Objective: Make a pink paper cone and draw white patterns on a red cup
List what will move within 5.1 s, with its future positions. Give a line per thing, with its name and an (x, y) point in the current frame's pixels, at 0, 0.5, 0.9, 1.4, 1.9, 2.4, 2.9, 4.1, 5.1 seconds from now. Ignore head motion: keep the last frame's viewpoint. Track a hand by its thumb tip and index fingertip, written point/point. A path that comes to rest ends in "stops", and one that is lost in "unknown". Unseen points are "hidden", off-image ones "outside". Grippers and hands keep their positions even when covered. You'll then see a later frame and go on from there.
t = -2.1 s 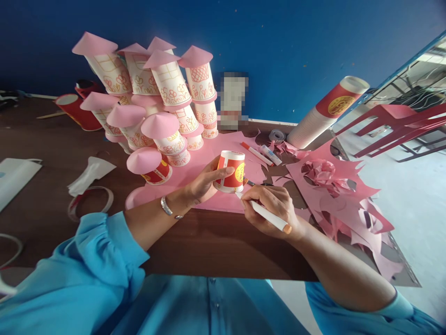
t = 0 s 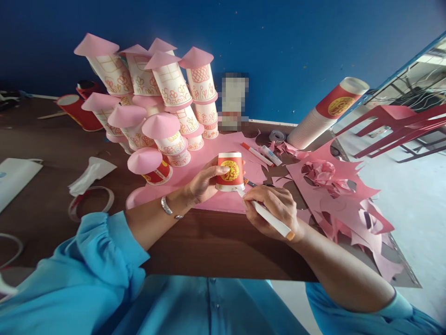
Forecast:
white marker with orange end: (268, 216) (266, 215) (267, 214) (267, 213) (268, 213) (268, 214) (267, 215) (273, 208) (270, 207)
right hand: (247, 197)/(245, 205) (246, 196)/(245, 204) (246, 197)/(246, 204) (248, 195)/(246, 203) (249, 194)/(248, 203) (249, 197)/(247, 205) (248, 196)/(246, 204) (250, 194)/(249, 194) (248, 196)/(246, 191)

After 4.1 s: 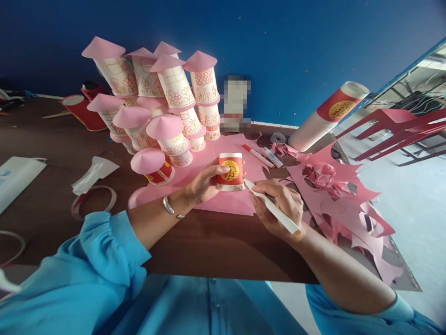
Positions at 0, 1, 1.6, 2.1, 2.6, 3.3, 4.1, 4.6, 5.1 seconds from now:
red paper cup: (231, 171) (229, 169) (229, 168) (228, 168) (228, 168) (228, 170) (241, 171) stops
white marker with orange end: (275, 209) (271, 208) (268, 213) (269, 214) (272, 207) (261, 183) (274, 168) (274, 162) (276, 160)
left hand: (230, 167)/(241, 162) (230, 161)/(238, 162) (226, 159)/(237, 160) (225, 159)/(236, 158) (223, 158)/(236, 158) (226, 158)/(239, 159) (224, 148)/(230, 150) unknown
right hand: (251, 195)/(251, 195) (249, 197)/(248, 192) (249, 199)/(248, 202) (248, 199)/(246, 201) (252, 197)/(248, 188) (231, 198)/(244, 169) (234, 192)/(254, 160) (234, 192)/(254, 158) (235, 191)/(255, 155)

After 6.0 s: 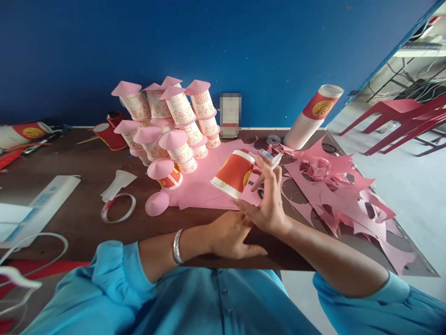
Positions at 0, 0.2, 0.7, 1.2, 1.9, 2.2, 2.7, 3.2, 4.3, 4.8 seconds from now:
red paper cup: (234, 173) (235, 172) (233, 175) (217, 177) (217, 175) (218, 175) (218, 176) (220, 176) (215, 173) (218, 169)
white marker with orange end: (270, 167) (273, 166) (259, 166) (253, 174) (246, 178) (244, 192) (239, 205) (240, 205) (251, 182) (253, 177)
left hand: (268, 252)/(270, 228) (265, 231)/(260, 236) (217, 170)/(222, 164) (211, 167)/(225, 168) (213, 170)/(224, 169) (216, 172)/(226, 170) (218, 174)/(221, 169) (223, 176)/(224, 170) (212, 170)/(219, 161) (221, 173)/(217, 158)
right hand: (230, 197)/(254, 156) (230, 192)/(256, 153) (231, 196)/(249, 156) (234, 202)/(252, 155) (233, 204)/(241, 172) (246, 203)/(234, 186) (234, 207)/(233, 204) (234, 206)/(233, 205) (251, 187)/(244, 177) (245, 179)/(242, 172)

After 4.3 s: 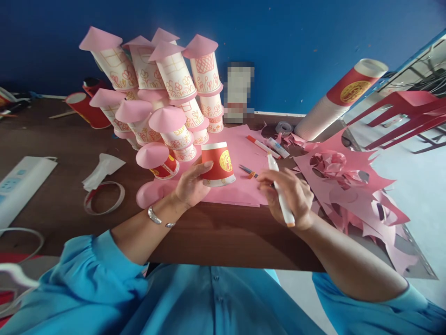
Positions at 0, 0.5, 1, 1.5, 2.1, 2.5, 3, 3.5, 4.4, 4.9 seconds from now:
red paper cup: (217, 164) (222, 160) (232, 162) stops
white marker with orange end: (281, 191) (264, 173) (262, 173) (263, 205) (267, 210) (265, 217) (265, 171) (254, 171) stops
white marker with red end: (263, 147) (263, 147) (263, 147) (263, 147) (263, 147) (263, 147) (263, 147) (262, 141) (247, 158) (271, 145)
orange marker cap: hidden hidden hidden hidden (230, 173) (232, 185) (253, 153) (247, 156) stops
red marker cap: (251, 139) (251, 139) (251, 139) (251, 139) (251, 139) (251, 139) (251, 139) (251, 136) (211, 159) hidden
left hand: (215, 161)/(222, 150) (225, 165)/(220, 147) (231, 176)/(224, 146) (244, 201)/(242, 196) (232, 168)/(223, 178) (241, 184)/(227, 192) (219, 159)/(217, 175) (220, 164)/(216, 157) (205, 149)/(203, 164) (212, 171)/(216, 151)
right hand: (262, 185)/(255, 173) (250, 173)/(248, 164) (255, 171)/(248, 167) (245, 194)/(240, 191) (248, 203)/(247, 191) (244, 205)/(243, 207) (261, 165)/(251, 162) (271, 149)/(266, 150) (253, 156)/(247, 158) (262, 145)/(264, 144)

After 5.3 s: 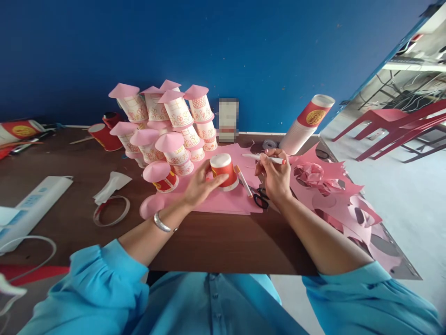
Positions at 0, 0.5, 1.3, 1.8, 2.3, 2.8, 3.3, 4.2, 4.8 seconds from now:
white marker with red end: (265, 157) (252, 171) (229, 178) (230, 182) (229, 183) stops
left hand: (230, 173)/(226, 162) (220, 164)/(229, 165) (223, 169)/(231, 170) (225, 171)/(233, 172) stops
right hand: (262, 152)/(266, 157) (248, 182)/(249, 181) (238, 198)/(237, 201) stops

